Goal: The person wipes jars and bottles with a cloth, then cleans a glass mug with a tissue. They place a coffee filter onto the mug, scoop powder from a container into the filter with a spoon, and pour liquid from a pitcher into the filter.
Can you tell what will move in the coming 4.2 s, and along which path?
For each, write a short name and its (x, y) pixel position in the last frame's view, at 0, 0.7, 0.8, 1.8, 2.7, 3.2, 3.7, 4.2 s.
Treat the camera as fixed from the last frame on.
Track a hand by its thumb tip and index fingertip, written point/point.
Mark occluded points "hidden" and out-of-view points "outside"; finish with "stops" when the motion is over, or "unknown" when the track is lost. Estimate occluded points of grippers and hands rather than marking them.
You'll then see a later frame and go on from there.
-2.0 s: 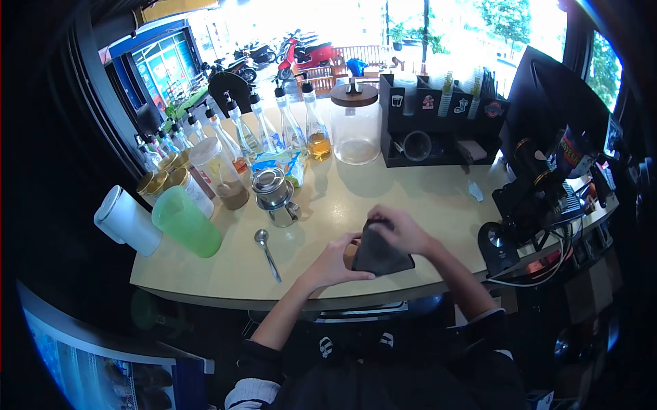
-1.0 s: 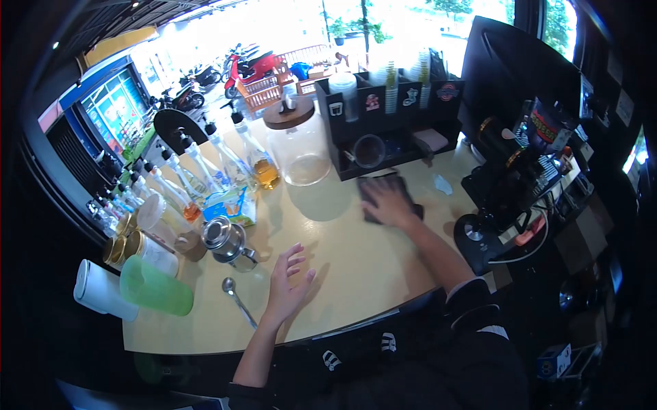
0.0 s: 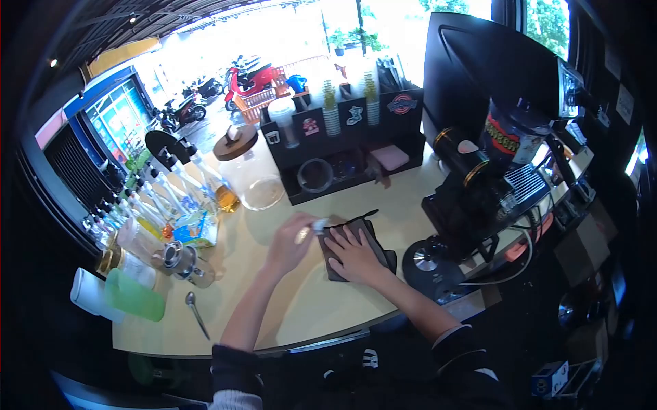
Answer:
dark gray cloth: (355, 249) (364, 223) (334, 240) (349, 260) (240, 317) (254, 305) (352, 299) (345, 272)
crumpled white tissue: (320, 225) (242, 263) (255, 256) (351, 205) (376, 196) stops
left hand: (313, 227)/(316, 218) (238, 265)/(238, 257) (251, 259)/(250, 251) (337, 206)/(346, 196) (194, 320)/(188, 307) (196, 332)/(191, 323) (256, 323)/(251, 311) (234, 346)/(228, 335)
right hand: (330, 259)/(327, 238) (339, 221)/(351, 201) (314, 245)/(317, 222) (321, 263)/(334, 238) (235, 339)/(220, 321) (238, 318)/(229, 296) (325, 307)/(330, 282) (319, 274)/(333, 249)

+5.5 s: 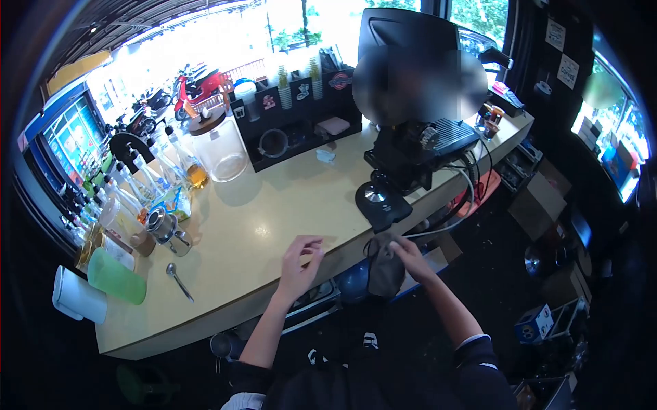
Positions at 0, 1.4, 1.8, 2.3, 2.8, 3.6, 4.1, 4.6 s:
dark gray cloth: (386, 266) (387, 218) (320, 185) (325, 213) stops
left hand: (322, 248)/(319, 234) (350, 170)/(349, 154) (302, 212)/(293, 205) (295, 202)/(282, 185) (323, 241)/(313, 221) (350, 316)/(347, 317) (381, 316)/(376, 318) (447, 355)/(444, 353)
right hand: (383, 249)/(377, 241) (419, 171)/(420, 168) (365, 189)/(359, 181) (344, 185)/(342, 169) (340, 230)/(334, 217) (439, 355)/(435, 358) (392, 399)/(385, 399) outside

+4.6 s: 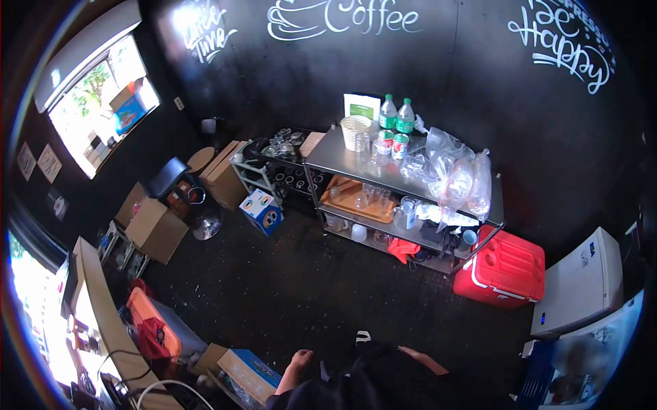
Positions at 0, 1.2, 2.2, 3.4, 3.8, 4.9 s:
clear glass mug with handle: (381, 155) (359, 136) (358, 142) (403, 224) (427, 374) outside
left hand: (312, 349)/(312, 349) (348, 153)/(347, 146) (326, 159)/(328, 158) (381, 207)/(427, 217) (437, 336)/(455, 369) unknown
right hand: (395, 346)/(392, 349) (358, 140)/(366, 134) (358, 139)/(369, 141) (385, 243)/(403, 227) (391, 369)/(425, 381) outside

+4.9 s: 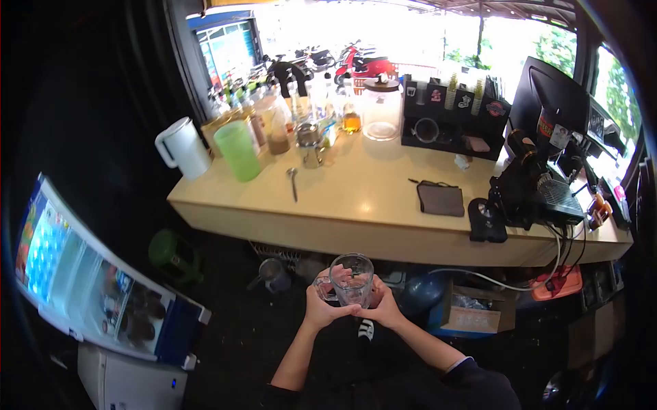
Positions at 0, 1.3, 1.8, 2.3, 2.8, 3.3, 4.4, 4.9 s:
crumpled white tissue: (462, 162) (454, 154) (372, 106) (366, 120) (361, 111) (383, 118) (383, 109) (367, 110)
clear glass mug with handle: (351, 282) (375, 168) (376, 169) (375, 169) (369, 171) (383, 167) (379, 174) (372, 166)
left hand: (359, 306)/(339, 264) (380, 181)/(367, 160) (380, 182)/(370, 167) (381, 181)/(370, 164) (377, 180)/(375, 167) (385, 183)/(383, 159) (371, 176)/(389, 169) (357, 157)/(376, 160)
right hand: (352, 309)/(356, 277) (456, 163)/(455, 159) (386, 131)/(383, 126) (373, 153)/(372, 143) (375, 156)/(360, 137) (404, 138)/(400, 131) (389, 145)/(385, 141) (379, 159)/(370, 146)

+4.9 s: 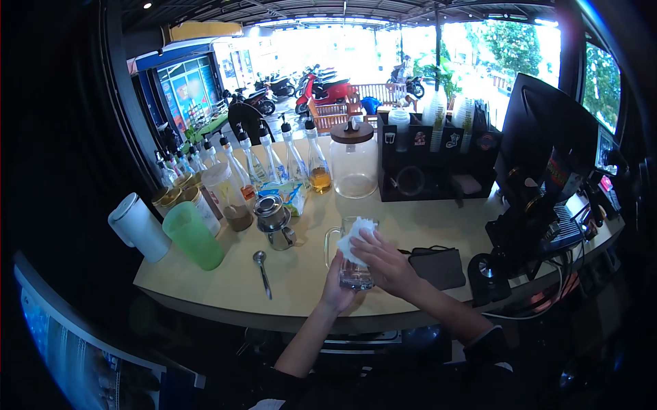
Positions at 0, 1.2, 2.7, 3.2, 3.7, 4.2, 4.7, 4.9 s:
crumpled white tissue: (355, 240) (383, 235) (383, 241) (410, 198) (387, 226) (384, 226) (403, 211) (365, 258)
clear glass mug with handle: (356, 255) (364, 261) (369, 254) (366, 256) (370, 258) (363, 252) (362, 258) (368, 261)
left hand: (337, 249)/(359, 243) (348, 264)/(354, 247) (366, 266)/(366, 247) (347, 258)/(359, 251) (343, 258)/(369, 257) (347, 260)/(362, 248) (339, 266)/(362, 254) (344, 270)/(362, 260)
right hand: (367, 258)/(354, 245) (378, 228)/(376, 224) (382, 220)/(379, 230) (411, 198)/(413, 192) (398, 239)/(388, 226) (363, 259)/(373, 223) (409, 210)/(405, 202) (377, 259)/(362, 258)

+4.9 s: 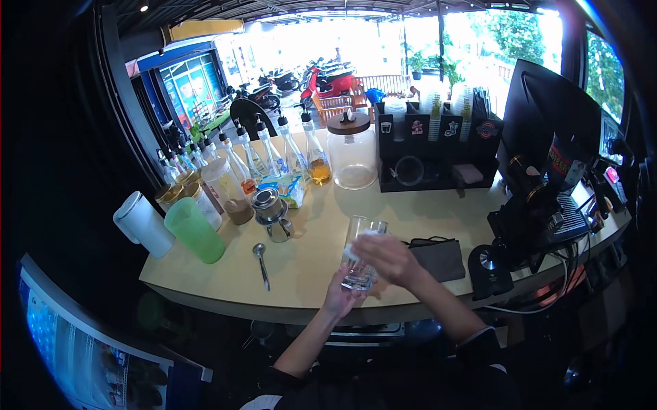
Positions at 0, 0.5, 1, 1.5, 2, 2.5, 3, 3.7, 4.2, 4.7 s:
crumpled white tissue: (356, 249) (362, 258) (369, 250) (369, 216) (358, 257) (366, 275) (372, 259) (352, 232) (369, 209) (378, 233)
clear glass mug with handle: (363, 252) (358, 261) (356, 264) (355, 249) (351, 250) (361, 268) (362, 260) (353, 241) (350, 245) (341, 250)
left hand: (339, 261)/(357, 251) (333, 252)/(354, 249) (327, 259)/(357, 257) (324, 250)/(352, 245) (323, 252)/(348, 252) (332, 259)/(359, 261) (362, 279)/(360, 250) (337, 240)/(357, 240) (327, 241)/(365, 239) (315, 248)/(358, 245)
right hand: (368, 249)/(353, 248) (374, 249)/(370, 258) (376, 255)/(374, 244) (380, 221)/(369, 210) (376, 266)/(364, 262) (388, 243)/(369, 259) (368, 250)/(365, 253) (361, 262)/(353, 249) (371, 234)/(365, 211) (389, 239)/(390, 219)

